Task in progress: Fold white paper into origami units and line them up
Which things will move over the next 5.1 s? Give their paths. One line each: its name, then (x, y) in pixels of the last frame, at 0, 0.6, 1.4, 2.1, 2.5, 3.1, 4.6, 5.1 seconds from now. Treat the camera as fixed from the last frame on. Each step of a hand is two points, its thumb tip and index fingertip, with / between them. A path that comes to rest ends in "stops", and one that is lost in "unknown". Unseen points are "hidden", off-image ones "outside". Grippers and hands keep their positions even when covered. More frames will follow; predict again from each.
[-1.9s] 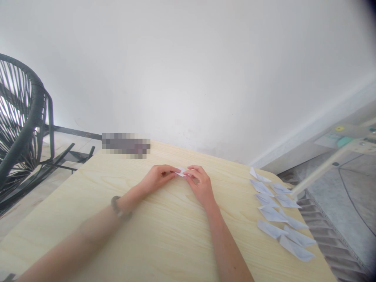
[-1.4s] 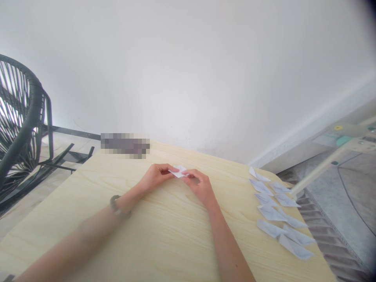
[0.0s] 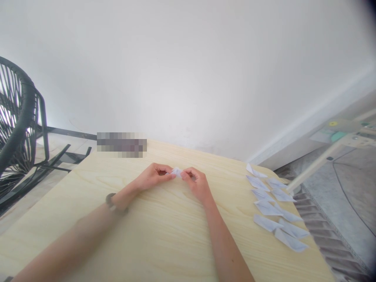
left hand: (175, 176)/(176, 179) (175, 177)/(177, 178) (176, 174)/(176, 176) (178, 175)/(176, 170) (176, 173)/(176, 168) (175, 173)/(177, 171) stops

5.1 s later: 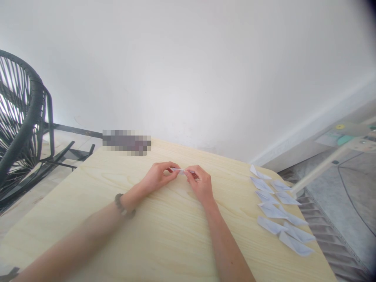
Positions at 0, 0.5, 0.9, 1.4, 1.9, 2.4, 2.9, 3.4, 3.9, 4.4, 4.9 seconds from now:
left hand: (179, 172)/(180, 172) (178, 172)/(181, 171) (178, 173)/(181, 170) (179, 172)/(182, 173) (180, 173)/(182, 172) (177, 170)/(179, 171) (178, 172)/(180, 172) (177, 173)/(179, 173) (178, 171)/(181, 172) (177, 166)/(177, 164) (179, 172)/(180, 173)

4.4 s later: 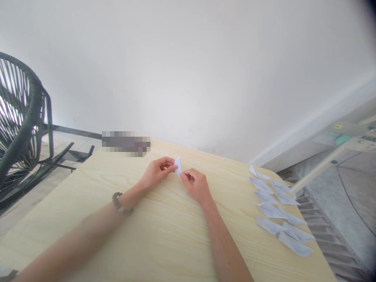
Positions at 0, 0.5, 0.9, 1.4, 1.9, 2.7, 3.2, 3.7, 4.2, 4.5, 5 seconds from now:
folded white paper: (178, 166) (179, 175) (178, 178) (177, 180) (177, 180) (176, 180) (180, 170) (181, 171) (181, 172) (178, 177) (180, 173)
left hand: (176, 167)/(176, 164) (178, 173)/(179, 173) (179, 174)/(180, 177) (178, 177)/(180, 179) (178, 176)/(179, 180) (180, 175)/(179, 180) (177, 171)/(179, 174) (178, 174)/(180, 179) (179, 172)/(182, 174) (179, 174)/(179, 177) (178, 170)/(179, 172)
right hand: (184, 175)/(182, 178) (184, 175)/(182, 177) (184, 176)/(183, 180) (184, 177)/(183, 186) (184, 177)/(185, 189) (183, 178)/(181, 184) (189, 173)/(187, 179) (187, 174)/(187, 182) stops

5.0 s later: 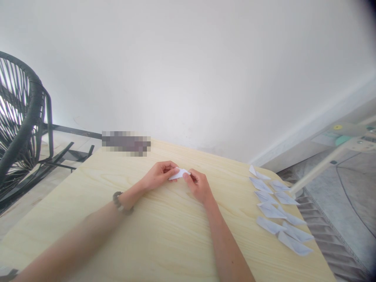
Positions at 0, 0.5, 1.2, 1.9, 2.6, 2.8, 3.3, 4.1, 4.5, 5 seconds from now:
left hand: (178, 171)/(180, 172) (182, 179)/(185, 171) (182, 178)/(185, 171) (181, 177)/(185, 166) (180, 173)/(183, 169) (180, 173)/(182, 169) (177, 171)/(180, 164) (180, 169)/(185, 173) (181, 172)/(186, 172) (179, 170)/(184, 169)
right hand: (186, 176)/(190, 184) (187, 175)/(189, 182) (186, 176)/(184, 179) (189, 174)/(188, 179) (182, 177)/(181, 172) (186, 175)/(183, 173) (189, 174)/(185, 169) (183, 175)/(184, 172) (184, 174)/(185, 174) (187, 176)/(186, 170)

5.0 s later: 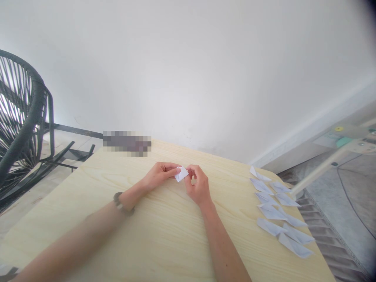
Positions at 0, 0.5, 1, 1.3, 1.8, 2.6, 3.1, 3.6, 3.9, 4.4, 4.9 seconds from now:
left hand: (180, 171)/(185, 169) (178, 169)/(180, 168) (181, 176)/(182, 174) (182, 179)/(181, 180) (181, 174)/(183, 178) (183, 180)/(182, 180) (181, 173)/(181, 177) (182, 176)/(180, 178) (181, 175)/(180, 176) (182, 177)/(180, 178) (182, 181)/(181, 180)
right hand: (188, 176)/(187, 170) (186, 173)/(183, 176) (186, 173)/(184, 180) (186, 173)/(185, 180) (187, 173)/(186, 180) (187, 172)/(185, 179) (186, 174)/(183, 178) (186, 174)/(185, 183) (185, 175)/(183, 182) (184, 175)/(184, 184) (184, 175)/(187, 186)

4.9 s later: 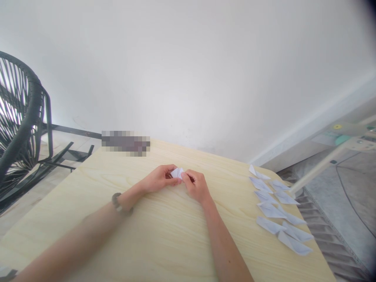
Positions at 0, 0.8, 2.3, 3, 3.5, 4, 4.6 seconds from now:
left hand: (181, 181)/(180, 179) (182, 180)/(178, 186) (182, 178)/(181, 177) (180, 172)/(180, 176) (182, 175)/(183, 176) (182, 180)/(180, 182) (180, 172)/(181, 174)
right hand: (183, 175)/(187, 185) (184, 174)/(183, 179) (186, 173)/(186, 182) (184, 174)/(183, 181) (187, 172)/(185, 178) (186, 172)/(186, 180) (184, 174)/(182, 178)

